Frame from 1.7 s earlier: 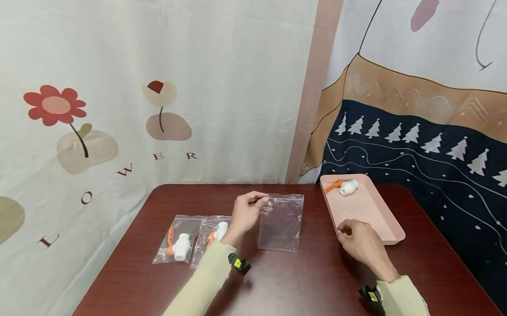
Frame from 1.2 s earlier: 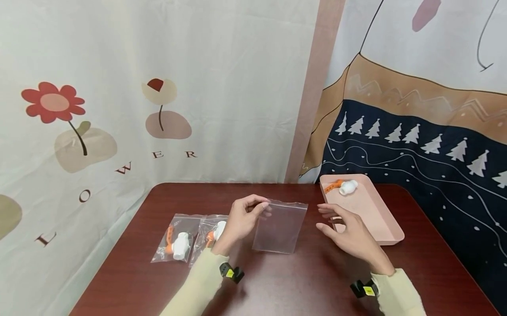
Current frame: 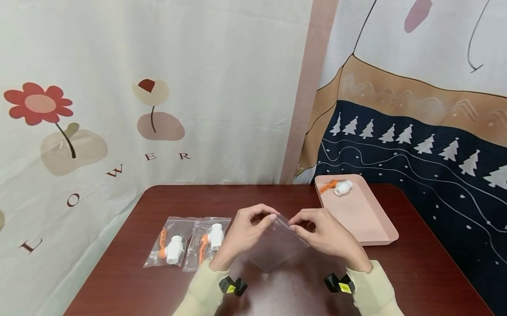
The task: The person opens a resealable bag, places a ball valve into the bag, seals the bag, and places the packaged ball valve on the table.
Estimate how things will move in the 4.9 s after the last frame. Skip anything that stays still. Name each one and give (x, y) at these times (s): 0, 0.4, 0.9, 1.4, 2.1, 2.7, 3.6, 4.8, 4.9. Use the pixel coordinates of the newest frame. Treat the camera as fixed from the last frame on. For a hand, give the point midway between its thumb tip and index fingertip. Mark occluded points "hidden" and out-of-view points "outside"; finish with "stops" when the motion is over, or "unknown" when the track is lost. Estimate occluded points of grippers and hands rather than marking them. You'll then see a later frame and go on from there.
clear resealable plastic bag: (276, 243) (277, 245) (282, 242) (286, 238) (287, 228) (285, 236) (281, 235) (279, 241) (278, 241)
left hand: (272, 217) (272, 215) (267, 212) (281, 225) (276, 222) (280, 227) (274, 229) (254, 233) (257, 233)

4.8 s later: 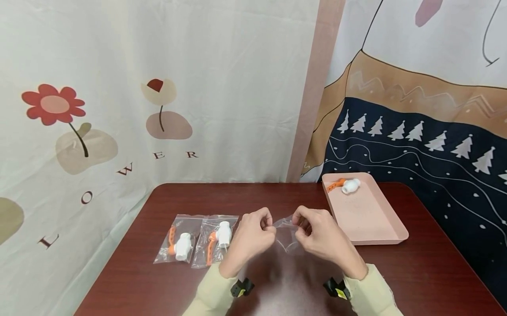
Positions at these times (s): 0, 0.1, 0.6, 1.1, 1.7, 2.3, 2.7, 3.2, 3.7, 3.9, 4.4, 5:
clear resealable plastic bag: (286, 239) (286, 240) (291, 231) (289, 231) (288, 226) (288, 233) (285, 235) (279, 233) stops
left hand: (262, 231) (265, 231) (262, 232) (267, 225) (266, 223) (273, 217) (271, 217) stops
right hand: (291, 229) (287, 228) (294, 222) (291, 223) (295, 223) (292, 224) (285, 222) (297, 206) (315, 199) (322, 197) (332, 190) (336, 188)

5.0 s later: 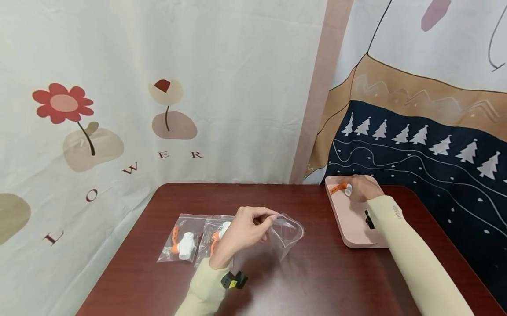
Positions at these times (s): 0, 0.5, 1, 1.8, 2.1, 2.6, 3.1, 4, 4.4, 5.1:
white ball valve with orange handle: (348, 189) (347, 189) (347, 190) (352, 189) (353, 190) (348, 194) (339, 199) (315, 208) (305, 217) (298, 229)
right hand: (339, 191) (339, 192) (338, 192) (341, 188) (342, 188) (339, 187) (334, 190) (309, 200) (297, 214) (285, 229)

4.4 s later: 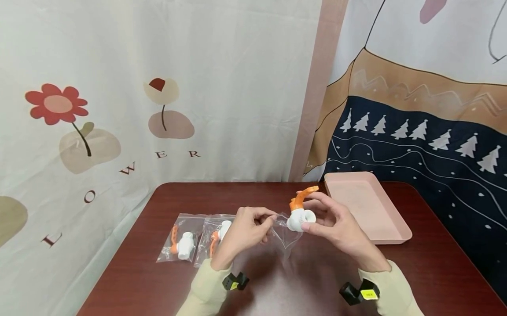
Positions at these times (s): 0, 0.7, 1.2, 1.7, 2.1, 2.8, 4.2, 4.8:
clear resealable plastic bag: (282, 237) (281, 240) (281, 240) (281, 236) (280, 233) (282, 232) (294, 239) (292, 235)
white ball valve with orange handle: (300, 216) (292, 229) (292, 234) (289, 235) (286, 233) (279, 236) (301, 250) (293, 245)
left hand: (270, 219) (272, 219) (275, 221) (276, 216) (274, 214) (270, 211) (265, 234) (274, 227)
right hand: (295, 213) (283, 227) (281, 234) (276, 235) (276, 233) (277, 241) (301, 230) (307, 227)

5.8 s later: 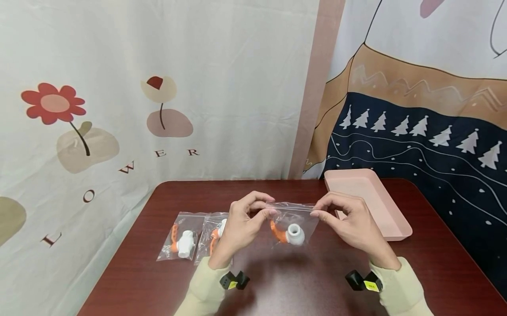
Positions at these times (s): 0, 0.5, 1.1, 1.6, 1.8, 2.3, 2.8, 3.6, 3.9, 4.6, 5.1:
clear resealable plastic bag: (293, 224) (292, 225) (287, 228) (284, 238) (285, 241) (288, 242) (284, 240) (286, 242) (285, 241) (283, 235) (280, 232)
white ball valve with orange handle: (292, 234) (292, 235) (285, 236) (287, 246) (287, 249) (291, 248) (286, 247) (288, 250) (287, 249) (283, 245) (280, 242)
left hand: (269, 207) (267, 209) (269, 213) (280, 219) (281, 221) (284, 227) (279, 223) (282, 224) (280, 221) (275, 217) (270, 213)
right hand: (307, 215) (306, 215) (303, 216) (283, 223) (284, 225) (286, 228) (287, 227) (286, 229) (286, 227) (291, 225) (293, 224)

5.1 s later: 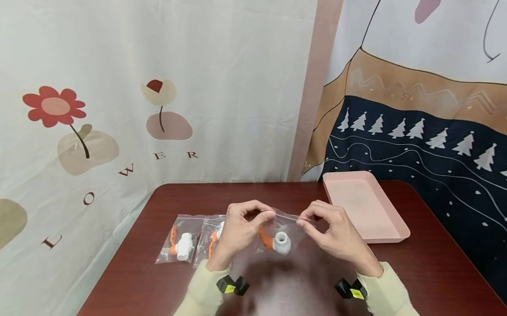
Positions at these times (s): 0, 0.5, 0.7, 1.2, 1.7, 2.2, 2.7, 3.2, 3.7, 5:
clear resealable plastic bag: (279, 233) (277, 231) (276, 229) (276, 230) (279, 237) (286, 243) (286, 245) (279, 235) (280, 232) (297, 219)
white ball valve with orange handle: (279, 243) (275, 241) (274, 240) (274, 240) (279, 246) (288, 252) (288, 253) (278, 245) (277, 244) (302, 235)
left hand: (268, 215) (265, 212) (262, 210) (260, 208) (276, 218) (286, 221) (286, 224) (270, 213) (265, 209) (280, 219)
right hand: (292, 225) (292, 225) (294, 223) (296, 223) (288, 225) (284, 227) (287, 229) (294, 227) (305, 226) (305, 201)

